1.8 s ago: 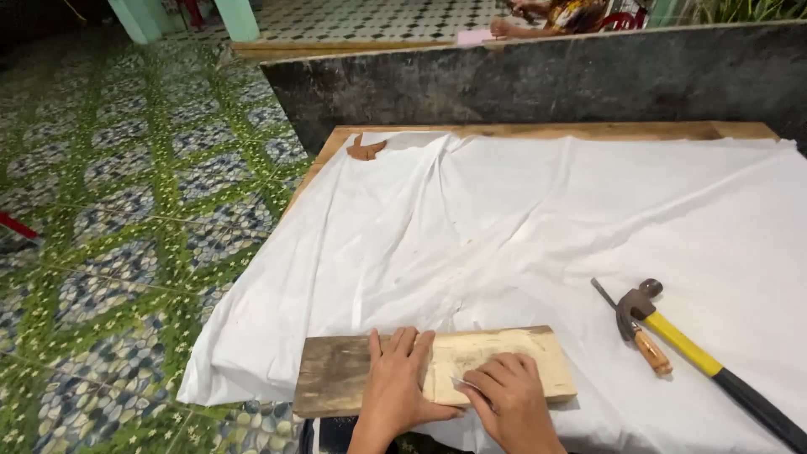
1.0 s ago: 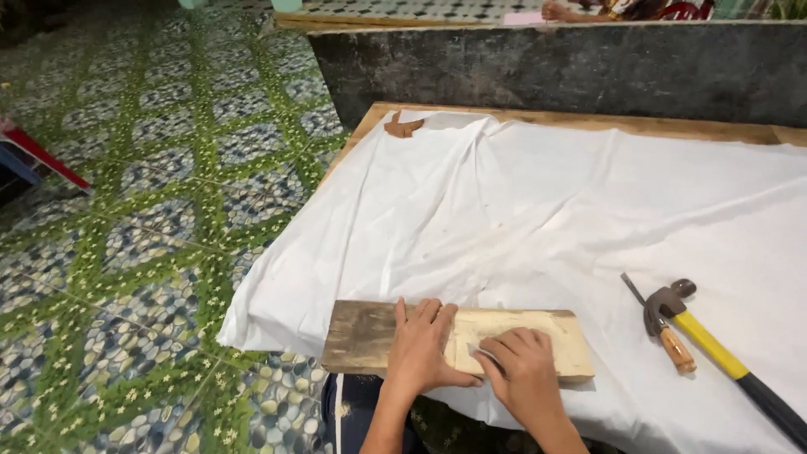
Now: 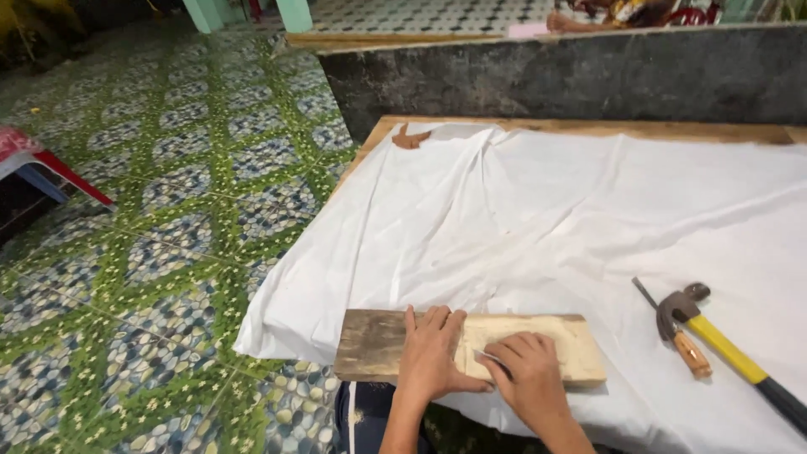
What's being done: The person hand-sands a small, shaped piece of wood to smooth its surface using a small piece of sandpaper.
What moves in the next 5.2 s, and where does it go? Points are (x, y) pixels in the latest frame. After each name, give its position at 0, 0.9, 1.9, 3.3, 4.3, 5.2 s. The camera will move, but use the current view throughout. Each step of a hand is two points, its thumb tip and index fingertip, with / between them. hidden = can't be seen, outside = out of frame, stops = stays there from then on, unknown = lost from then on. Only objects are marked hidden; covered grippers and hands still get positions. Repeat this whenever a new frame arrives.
small folded gray sandpaper: (488, 359) (496, 363) (482, 337) (496, 348) (494, 353) (565, 334)
carved wooden plank: (468, 348) (471, 354) (463, 318) (466, 332) (464, 339) (462, 338)
left hand: (490, 396)/(463, 318) (494, 399)/(465, 320) (475, 361)/(460, 288) (478, 374)/(459, 302) (480, 381)/(463, 308) (486, 383)/(461, 307)
right hand: (486, 364)/(490, 355) (493, 367)/(496, 359) (476, 330)/(484, 327) (484, 344)/(492, 341) (485, 346)/(492, 345) (561, 333)/(566, 322)

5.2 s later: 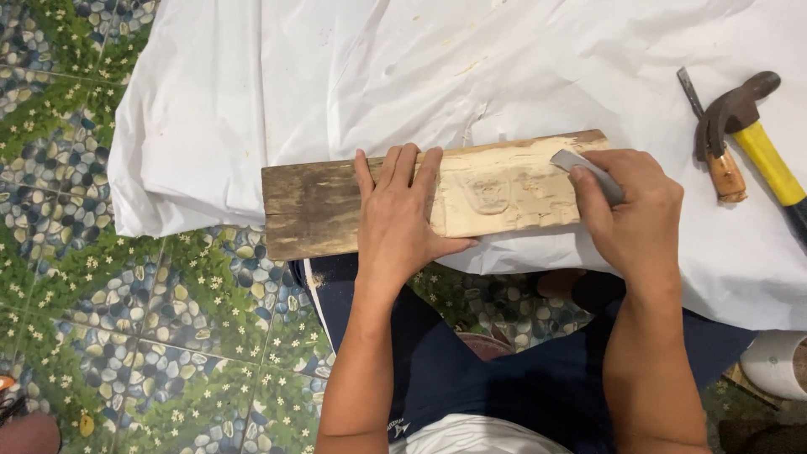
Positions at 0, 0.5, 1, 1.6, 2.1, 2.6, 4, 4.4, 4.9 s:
small folded gray sandpaper: (586, 173) (574, 164) (571, 166) (570, 163) (551, 174) (537, 176) (597, 196) stops
left hand: (475, 244)/(438, 152) (475, 244)/(440, 150) (470, 246)/(436, 153) (468, 246)/(436, 152) (470, 250)/(443, 155) (466, 251)/(446, 153) (471, 257)/(458, 156) (475, 264)/(464, 161) (505, 256)/(463, 149)
right hand: (581, 173)/(590, 156) (580, 168)/(575, 152) (566, 170)/(556, 158) (560, 169)/(554, 157) (559, 178)/(549, 167) (549, 180)/(541, 165) (599, 202)/(601, 183) (604, 209)/(607, 190) (598, 206)/(600, 189)

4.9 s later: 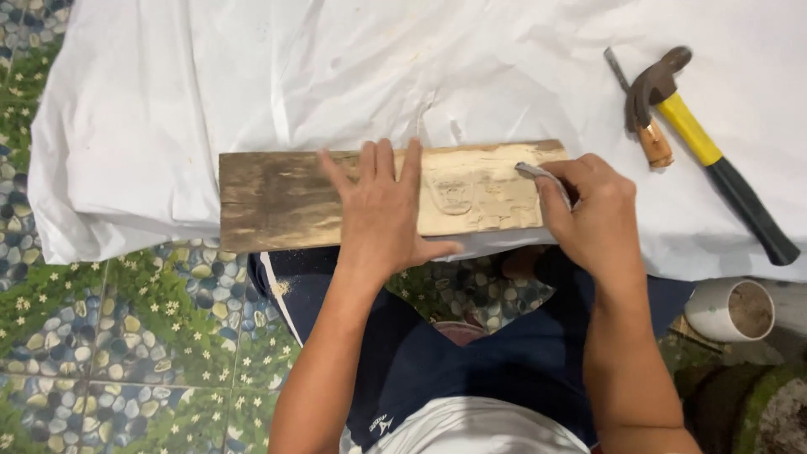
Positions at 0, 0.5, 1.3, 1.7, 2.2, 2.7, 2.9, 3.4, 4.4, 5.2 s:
small folded gray sandpaper: (542, 175) (547, 183) (546, 188) (547, 184) (509, 179) (516, 178) (517, 178) (507, 179) (550, 193) (550, 184)
carved wooden plank: (398, 194) (401, 197) (405, 199) (405, 198) (404, 201) (406, 203) stops
left hand: (462, 242)/(410, 138) (450, 249)/(443, 139) (481, 243)/(445, 154) (480, 243)/(445, 150) (484, 249)/(453, 154) (478, 250)/(445, 154) (480, 249)/(447, 155) (491, 248)/(459, 153) stops
right hand: (543, 184)/(543, 168) (545, 183)/(550, 175) (549, 193)/(551, 177) (542, 187)/(538, 169) (523, 182)/(513, 171) (511, 182)/(504, 171) (521, 187)/(513, 177) (520, 184)/(512, 176) (555, 199)/(558, 187) (554, 192)/(555, 175)

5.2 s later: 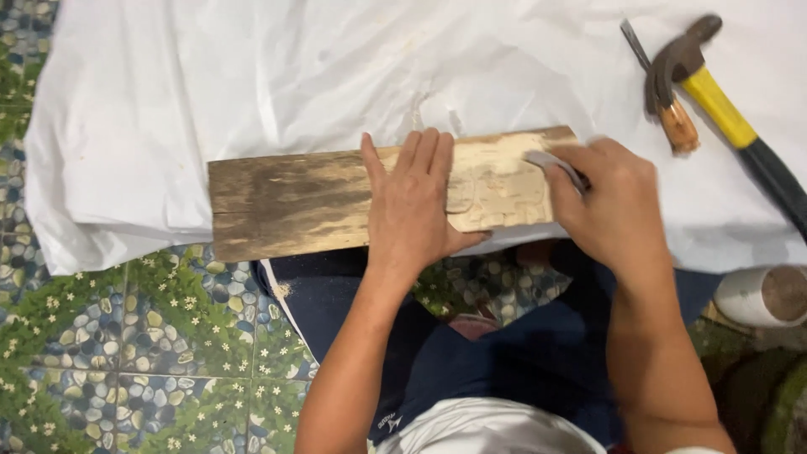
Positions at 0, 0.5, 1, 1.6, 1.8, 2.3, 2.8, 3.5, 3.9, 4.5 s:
small folded gray sandpaper: (552, 165) (562, 191) (516, 223) (518, 248) (520, 238) (525, 241) (562, 232) (581, 233) (567, 229) (559, 250)
right hand: (556, 174)/(557, 155) (560, 190)/(566, 171) (520, 229)/(518, 215) (507, 240)/(519, 241) (529, 223)/(531, 235) (528, 227)/(527, 241) (560, 220)/(565, 239) (577, 223)/(590, 224) (567, 218)/(573, 207) (552, 235)/(559, 224)

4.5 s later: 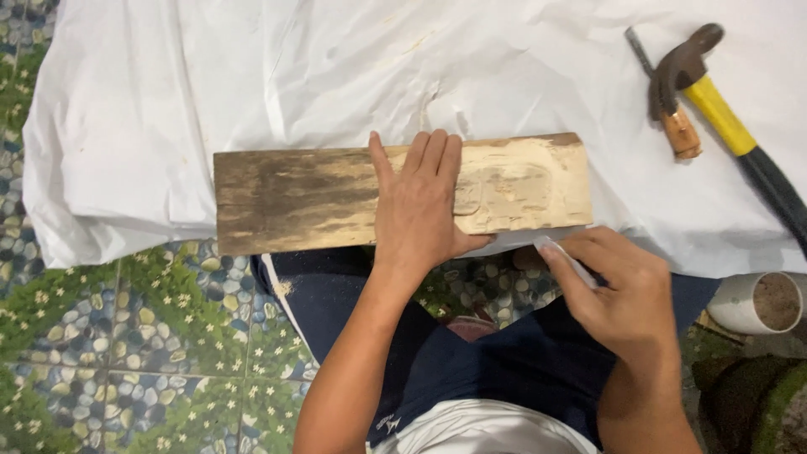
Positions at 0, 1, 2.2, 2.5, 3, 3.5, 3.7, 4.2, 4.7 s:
small folded gray sandpaper: (562, 256) (573, 217) (568, 237) (571, 225) (558, 180) (537, 169) (531, 172) (512, 169) (497, 178)
right hand: (555, 241)/(562, 231) (570, 232)/(579, 187) (562, 244)/(562, 221) (562, 236)/(565, 219) (554, 202)/(549, 178) (539, 189)/(526, 174) (541, 187)/(527, 164) (508, 181)/(500, 170) (507, 196)/(493, 175)

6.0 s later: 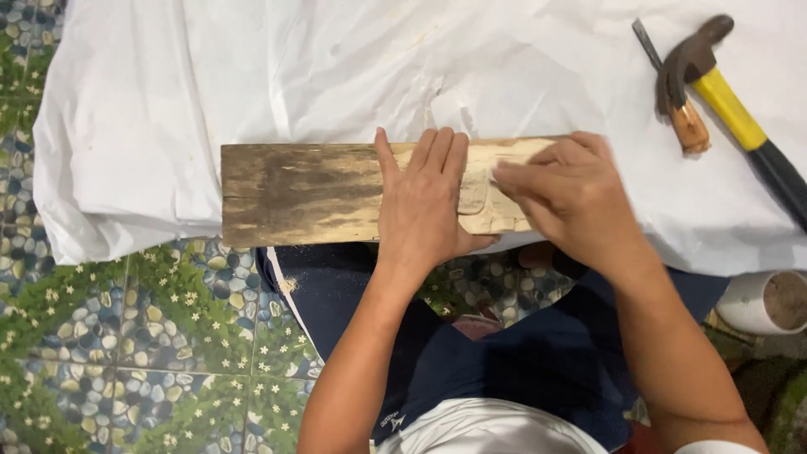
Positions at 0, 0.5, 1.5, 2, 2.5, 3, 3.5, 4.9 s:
small folded gray sandpaper: (502, 180) (499, 183) (472, 177) (466, 166) (458, 169) (456, 156) (457, 177) (471, 206)
left hand: (495, 236)/(461, 133) (493, 239)/(456, 133) (433, 234)/(368, 129) (432, 234)/(367, 131) (433, 234)/(366, 127) (436, 233)/(370, 128) (438, 232)/(368, 130) (433, 236)/(366, 134)
right hand: (516, 187)/(507, 178) (510, 193)/(500, 180) (481, 178)/(465, 162) (458, 172)/(445, 154) (450, 174)/(437, 158) (439, 150)/(453, 155) (443, 177)/(455, 178) (466, 188)/(473, 185)

